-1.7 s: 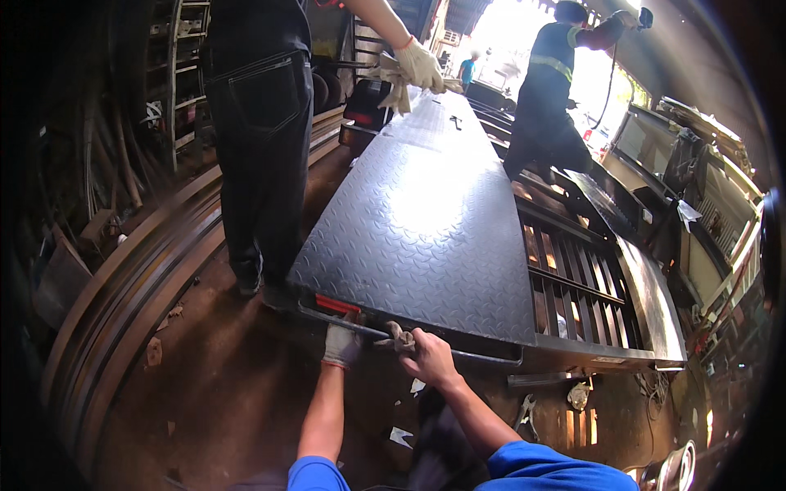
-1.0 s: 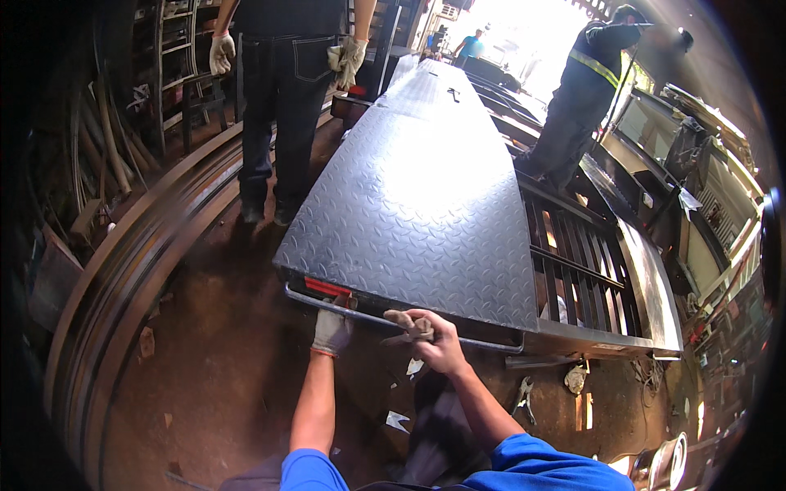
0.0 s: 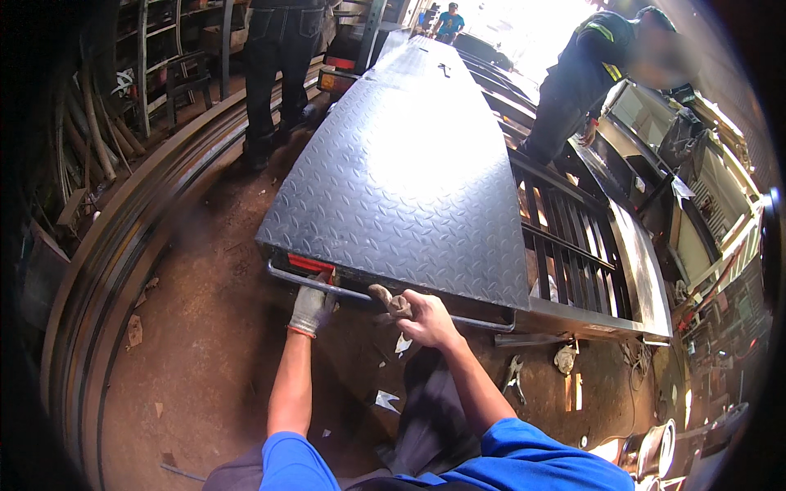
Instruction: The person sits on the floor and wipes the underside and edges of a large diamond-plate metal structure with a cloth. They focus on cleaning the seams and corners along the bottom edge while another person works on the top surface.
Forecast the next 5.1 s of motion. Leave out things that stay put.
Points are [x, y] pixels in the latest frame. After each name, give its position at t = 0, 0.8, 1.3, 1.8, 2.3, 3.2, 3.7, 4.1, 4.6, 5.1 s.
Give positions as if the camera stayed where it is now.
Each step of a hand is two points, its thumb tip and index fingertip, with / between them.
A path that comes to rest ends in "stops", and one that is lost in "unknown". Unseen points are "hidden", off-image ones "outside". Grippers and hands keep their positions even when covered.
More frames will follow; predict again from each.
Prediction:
red adhesive tape strip: [312, 265] [311, 265] [310, 265] [312, 266] [313, 266] [313, 266] [324, 270] [324, 271] [329, 275] [327, 282]
left hand: [339, 285]/[331, 278] [335, 289]/[327, 283] [326, 288]/[332, 288] [319, 272]/[331, 280] [327, 271]/[327, 290] [329, 276]/[329, 294] [329, 278]/[333, 298] [328, 277]/[329, 299] [322, 284]/[325, 303] [314, 287]/[316, 308]

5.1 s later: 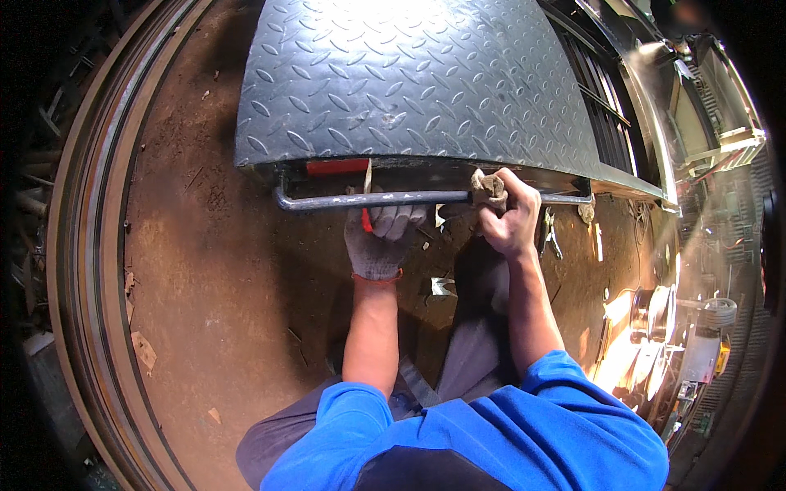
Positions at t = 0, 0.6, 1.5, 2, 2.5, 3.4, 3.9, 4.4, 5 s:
red adhesive tape strip: [367, 180] [355, 186] [338, 192] [335, 198] [326, 201] [296, 205] [327, 224] [322, 212] [298, 184]
crumpled beige cloth: [488, 190] [487, 191] [490, 191] [492, 191] [495, 191] [469, 198] [467, 202] [456, 205] [448, 191]
left hand: [349, 194]/[364, 224] [346, 206]/[353, 235] [329, 221]/[343, 250] [322, 231]/[339, 254] [316, 236]/[331, 263] [289, 218]/[299, 216] [304, 242]/[289, 209] [331, 233]/[300, 194] [298, 198]/[307, 187]
right hand: [480, 200]/[497, 196] [480, 200]/[493, 194] [483, 200]/[496, 195] [481, 194]/[493, 194] [481, 190]/[493, 194] [463, 213]/[481, 200] [461, 215]/[477, 201] [450, 227]/[465, 204] [455, 209]/[466, 194]

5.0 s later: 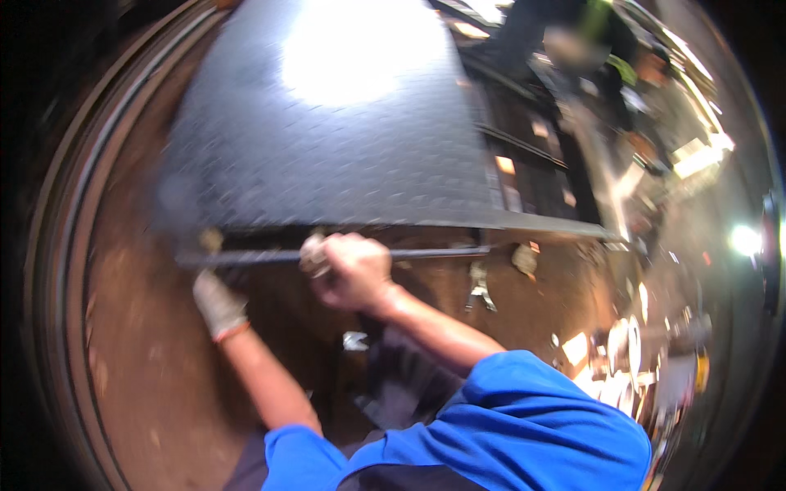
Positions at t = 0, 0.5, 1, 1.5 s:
red adhesive tape strip: [211, 243] [208, 263] [336, 325] [354, 278]
left hand: [209, 255]/[219, 246] [211, 276]/[214, 271] [320, 322]/[309, 310] [332, 317]/[323, 311]

